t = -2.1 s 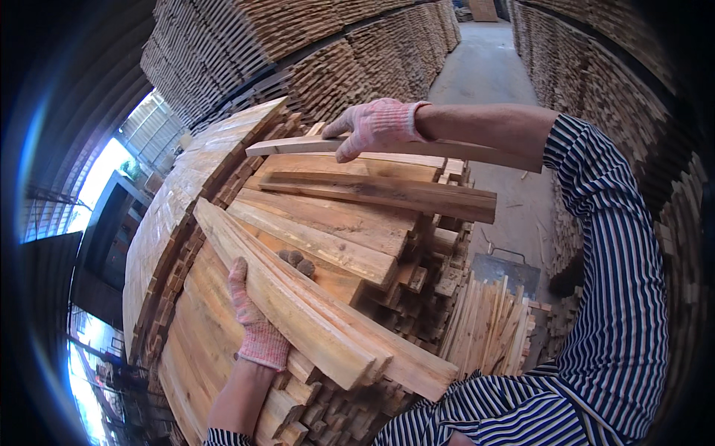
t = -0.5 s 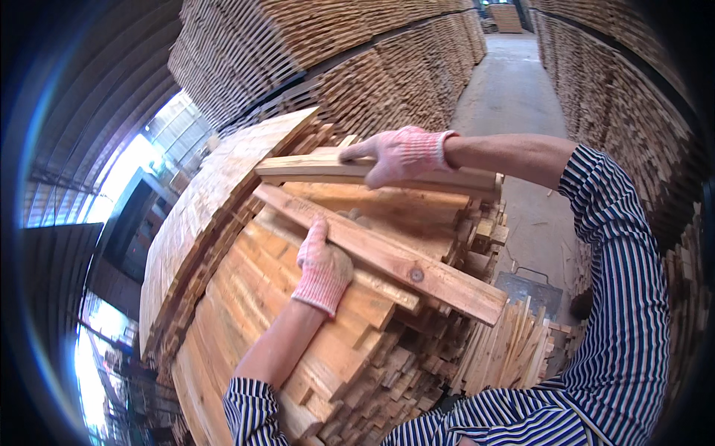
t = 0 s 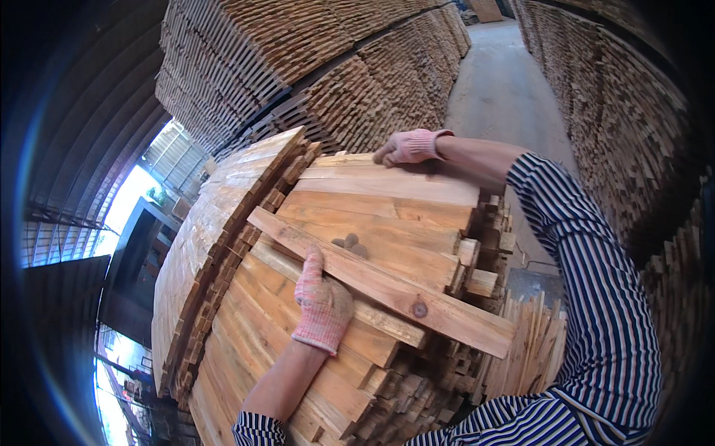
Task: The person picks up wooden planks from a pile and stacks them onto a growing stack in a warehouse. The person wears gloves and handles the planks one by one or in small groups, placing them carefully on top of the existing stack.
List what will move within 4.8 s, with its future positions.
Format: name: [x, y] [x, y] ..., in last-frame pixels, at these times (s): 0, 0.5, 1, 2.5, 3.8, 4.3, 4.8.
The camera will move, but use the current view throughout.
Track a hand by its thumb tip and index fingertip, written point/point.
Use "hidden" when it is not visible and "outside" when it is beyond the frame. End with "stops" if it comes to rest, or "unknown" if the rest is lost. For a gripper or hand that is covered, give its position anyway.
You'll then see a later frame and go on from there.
small bunch of pale planks: [374, 284] [486, 210] [576, 362] hidden hidden hidden hidden
pale wooden plank: hidden hidden hidden [516, 356] [551, 308] [521, 145] [408, 157]
narrow pale wooden plank: hidden hidden hidden [513, 353] [541, 310] [451, 310] [413, 291]
left hand: [309, 243]/[335, 236] [481, 122]/[465, 105] [536, 329]/[525, 327] [508, 398]/[505, 397] [548, 297]/[552, 298] [462, 321]/[448, 257] [347, 265]/[380, 243]
right hand: [385, 164]/[377, 160] [429, 175]/[420, 144] [573, 362]/[581, 362] [507, 373]/[521, 369] [541, 362]/[561, 333] [550, 184]/[532, 146] [393, 155]/[383, 153]

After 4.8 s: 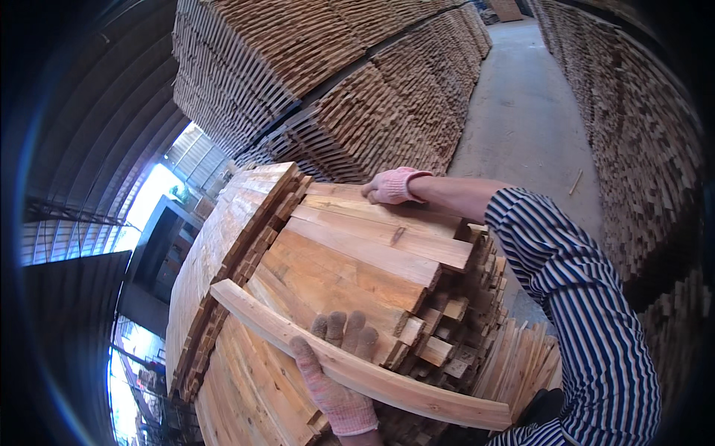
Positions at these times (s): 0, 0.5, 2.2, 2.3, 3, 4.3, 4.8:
narrow pale wooden plank: [346, 368] [339, 369] outside outside hidden hidden hidden
thin wooden strip: hidden hidden hidden hidden [495, 323] [552, 419] [543, 411]
left hand: [288, 343]/[324, 320] [288, 344]/[319, 322] outside [202, 445]/outside [423, 220]/[417, 182] [525, 389]/[520, 386] [511, 426]/[486, 420]
right hand: [370, 202]/[363, 196] [371, 200]/[368, 190] [352, 179]/[359, 165] [338, 183]/[343, 164] [492, 311]/[528, 274] [552, 411]/[549, 415] [532, 416]/[544, 414]

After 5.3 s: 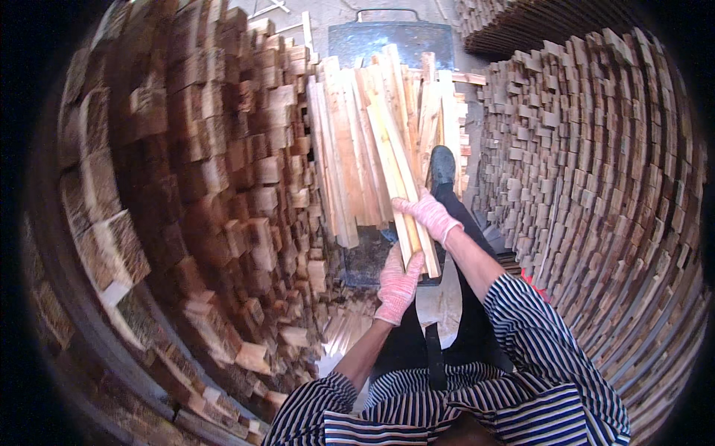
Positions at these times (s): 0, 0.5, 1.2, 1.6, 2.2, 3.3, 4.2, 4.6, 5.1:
thin wooden strip: [410, 187] [423, 180] hidden hidden hidden hidden hidden hidden hidden
bundle of wooden slats: [397, 184] [412, 181] [411, 148] hidden hidden hidden hidden hidden hidden
left hand: [421, 254]/[407, 243] [358, 229]/[349, 237] [438, 355]/[385, 304] unknown
right hand: [397, 203]/[414, 188] [412, 203]/[409, 202] [429, 279]/[411, 235] unknown

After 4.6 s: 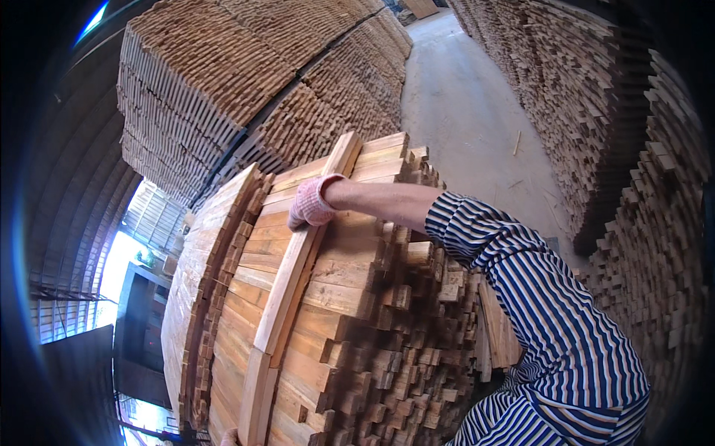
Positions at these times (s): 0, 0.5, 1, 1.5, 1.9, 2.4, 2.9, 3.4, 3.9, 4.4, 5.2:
bundle of wooden slats: [304, 240] [312, 238] hidden hidden hidden hidden hidden hidden [312, 261] stops
pair of wooden slats: [255, 407] [256, 411] hidden hidden hidden hidden hidden hidden [309, 419] stops
bundle of narrow wooden slats: hidden hidden hidden [492, 319] [500, 324] [520, 318] [518, 322] [519, 335] [529, 310] [460, 220] [164, 291]
left hand: outside/[238, 434] outside/[247, 431] [462, 391]/[457, 382] [503, 368]/[490, 371] [521, 365]/[515, 362] [511, 354]/[494, 348] [487, 366]/[467, 367] [536, 374]/[530, 376] [541, 404]/[507, 378] [502, 359]/[434, 330] [106, 341]/[90, 325]
right hand: [315, 220]/[306, 230] [334, 208]/[326, 215] [394, 189]/[388, 161] [530, 351]/[539, 336] [506, 353]/[517, 345] [522, 349]/[531, 335] [525, 341]/[529, 334] [527, 358]/[529, 355] [533, 368]/[532, 352] [495, 326]/[491, 271] [123, 342]/[115, 311]

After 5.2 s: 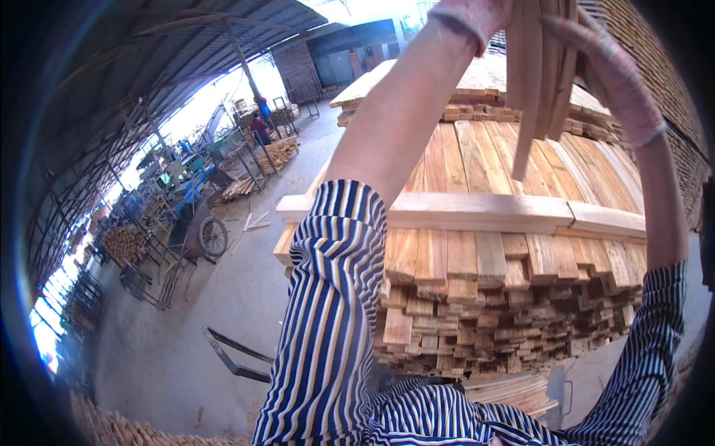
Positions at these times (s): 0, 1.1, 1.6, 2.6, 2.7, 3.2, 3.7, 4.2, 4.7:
bundle of narrow wooden slats: [542, 61] [553, 137] [544, 174] [588, 148] [582, 143] [574, 142] stops
small bunch of wooden slats: hidden [445, 88] [448, 130] [441, 123] [435, 123] [441, 123] [446, 125] [440, 126] [451, 124]
left hand: [526, 1]/outside [444, 99]/[445, 76] [442, 142]/[442, 126] [424, 137]/[430, 116] [418, 136]/[424, 116] [422, 135]/[431, 111] [427, 138]/[432, 111] [423, 137]/[429, 112] [432, 137]/[436, 118]
right hand: [561, 34]/[545, 13] [610, 172]/[591, 132] [573, 185]/[564, 154] [607, 151]/[592, 135] [600, 154]/[583, 131] [588, 142]/[579, 136] [594, 148]/[578, 127] [589, 146]/[573, 131] [585, 139]/[577, 133]

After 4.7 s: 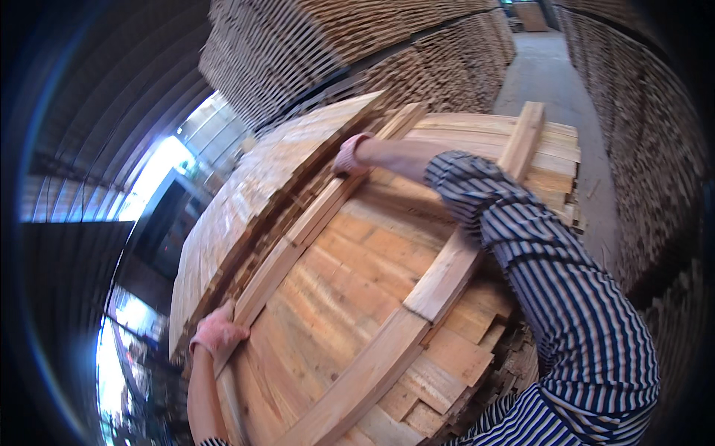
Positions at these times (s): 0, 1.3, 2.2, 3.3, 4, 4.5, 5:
bundle of wide pale planks: hidden [565, 346] [547, 357] [541, 357] [549, 358] [554, 364] [551, 385]
left hand: [246, 333]/[234, 310] [532, 409]/[521, 401] [509, 388]/[498, 381] [521, 383]/[506, 388] [546, 381]/[544, 384] [548, 381]/[545, 386] [550, 378]/[550, 387]
right hand: [355, 172]/[344, 174] [580, 356]/[594, 342] [553, 379]/[568, 372] [538, 372]/[548, 376] [554, 378]/[558, 373] [556, 381]/[555, 381] [559, 376]/[552, 381]

